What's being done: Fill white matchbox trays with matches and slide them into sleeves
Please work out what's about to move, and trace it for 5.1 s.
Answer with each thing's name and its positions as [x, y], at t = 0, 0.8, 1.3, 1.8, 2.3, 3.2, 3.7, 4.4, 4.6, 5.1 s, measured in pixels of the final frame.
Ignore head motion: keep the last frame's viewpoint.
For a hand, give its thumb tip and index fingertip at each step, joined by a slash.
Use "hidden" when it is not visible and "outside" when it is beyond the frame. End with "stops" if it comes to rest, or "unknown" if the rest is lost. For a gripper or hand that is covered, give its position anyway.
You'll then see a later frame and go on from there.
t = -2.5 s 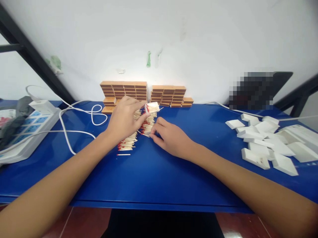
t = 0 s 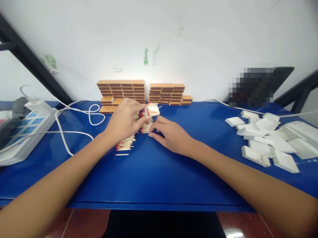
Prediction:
white matchbox tray with matches: [153, 110] [159, 119] [151, 110] [153, 117] [152, 112] stops
red-tipped wooden match: [147, 134] [158, 116] hidden hidden hidden hidden hidden hidden hidden hidden
red-tipped wooden match: hidden hidden [146, 131] [154, 118] hidden hidden hidden hidden hidden hidden
red-tipped wooden match: hidden hidden hidden hidden hidden [146, 130] [151, 118] hidden hidden hidden
left hand: [151, 116]/[149, 108] [155, 125]/[156, 115] [149, 116]/[148, 108] [151, 122]/[150, 116] [152, 118]/[149, 112] [149, 117]/[148, 111] stops
right hand: [152, 134]/[152, 134] [164, 117]/[164, 118] [151, 132]/[151, 133] [161, 120]/[161, 122] [158, 123]/[158, 125] [151, 130]/[150, 131] [156, 124]/[156, 127] [152, 126]/[151, 128] [150, 129]/[149, 131] [153, 132]/[152, 131]

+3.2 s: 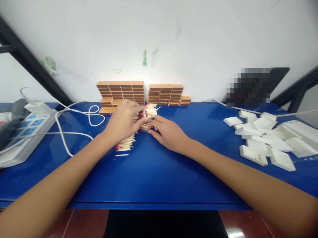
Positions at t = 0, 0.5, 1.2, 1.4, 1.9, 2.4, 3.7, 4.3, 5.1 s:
red-tipped wooden match: [146, 130] [150, 119] hidden hidden hidden hidden hidden hidden hidden
red-tipped wooden match: hidden hidden hidden hidden hidden hidden [144, 135] [144, 136] [154, 117]
left hand: [148, 118]/[148, 112] [149, 120]/[148, 114] [149, 118]/[147, 113] [147, 118]/[146, 114] [148, 119]/[146, 113] [147, 120]/[146, 114] [148, 119]/[148, 113] [147, 118]/[147, 111] [152, 123]/[151, 116]
right hand: [151, 130]/[150, 132] [155, 125]/[155, 127] [151, 127]/[151, 128] [150, 130]/[148, 131] [152, 132]/[151, 131] [152, 132]/[154, 133] [149, 132]/[148, 133] [148, 134]/[150, 136] [158, 118]/[159, 120]

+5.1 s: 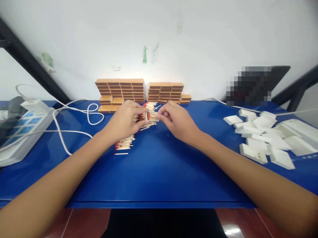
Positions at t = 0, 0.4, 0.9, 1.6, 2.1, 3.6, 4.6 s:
white matchbox tray with matches: [153, 116] [150, 112] [149, 110] [155, 117] [149, 110] stops
red-tipped wooden match: hidden hidden [145, 130] [155, 115] hidden hidden hidden
left hand: [152, 121]/[151, 114] [151, 118]/[148, 111] [146, 115]/[146, 108] [154, 122]/[153, 116] [147, 115]/[146, 109] stops
right hand: [158, 117]/[159, 118] [155, 118]/[156, 121] [147, 130]/[146, 130] [159, 114]/[159, 117] [150, 128]/[149, 129] [151, 130]/[151, 131] [151, 130]/[151, 132]

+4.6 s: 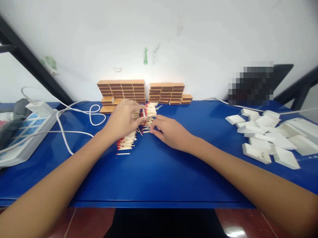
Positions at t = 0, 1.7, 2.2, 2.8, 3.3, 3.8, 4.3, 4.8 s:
white matchbox tray with matches: [150, 112] [155, 116] [156, 116] [158, 118] [165, 124] [166, 126] [168, 127] [169, 128]
left hand: [148, 117]/[147, 111] [152, 122]/[152, 113] [153, 122]/[154, 113] [156, 124]/[157, 114] [161, 130]/[163, 119] [163, 132]/[165, 121] [163, 133]/[167, 122] [164, 134]/[168, 124]

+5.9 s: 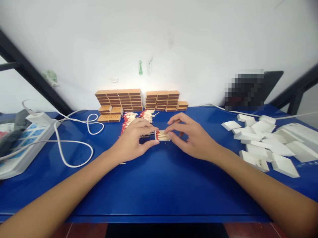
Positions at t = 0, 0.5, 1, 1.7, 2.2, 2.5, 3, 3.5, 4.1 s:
white matchbox tray with matches: [162, 136] [162, 135] [162, 134] [162, 135] [165, 140] [165, 141] [150, 117] [145, 114] [160, 131]
red-tipped wooden match: hidden hidden hidden hidden hidden hidden hidden [146, 139] [158, 126]
left hand: [159, 141]/[162, 131] [159, 141]/[161, 131] [159, 140]/[161, 131] [159, 141]/[161, 132] [163, 145]/[165, 137] [163, 147]/[165, 137] [149, 124]/[147, 118] [145, 119]/[141, 113] [156, 137]/[158, 127]
right hand: [170, 133]/[165, 136] [171, 135]/[166, 136] [172, 133]/[165, 136] [173, 133]/[165, 137] [168, 138]/[168, 140] [169, 139]/[170, 142] [159, 138]/[155, 138] [148, 138]/[149, 140] [162, 125]/[163, 128]

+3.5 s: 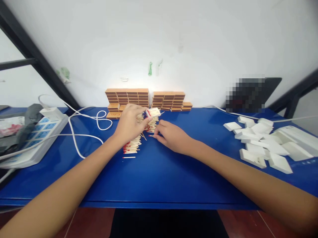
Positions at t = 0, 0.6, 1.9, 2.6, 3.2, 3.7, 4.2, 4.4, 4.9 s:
white matchbox tray with matches: [154, 112] [168, 128] [154, 113] [155, 120] [163, 124] [156, 115] stops
red-tipped wooden match: [153, 136] [165, 124] hidden hidden hidden hidden hidden hidden hidden
red-tipped wooden match: hidden hidden [152, 133] [159, 129] [163, 121] hidden hidden hidden hidden
left hand: [154, 117]/[150, 111] [164, 133]/[166, 125] [154, 118]/[150, 111] [154, 125]/[152, 119] [161, 130]/[161, 122] [157, 121]/[153, 115] [155, 121]/[153, 114] [155, 121]/[154, 115] [155, 119]/[152, 112]
right hand: [155, 135]/[156, 137] [169, 123]/[170, 126] [158, 133]/[157, 134] [164, 128]/[165, 130] [168, 123]/[169, 124] [164, 123]/[166, 125] [159, 132]/[159, 132] [158, 133]/[159, 135] [156, 133]/[156, 134]

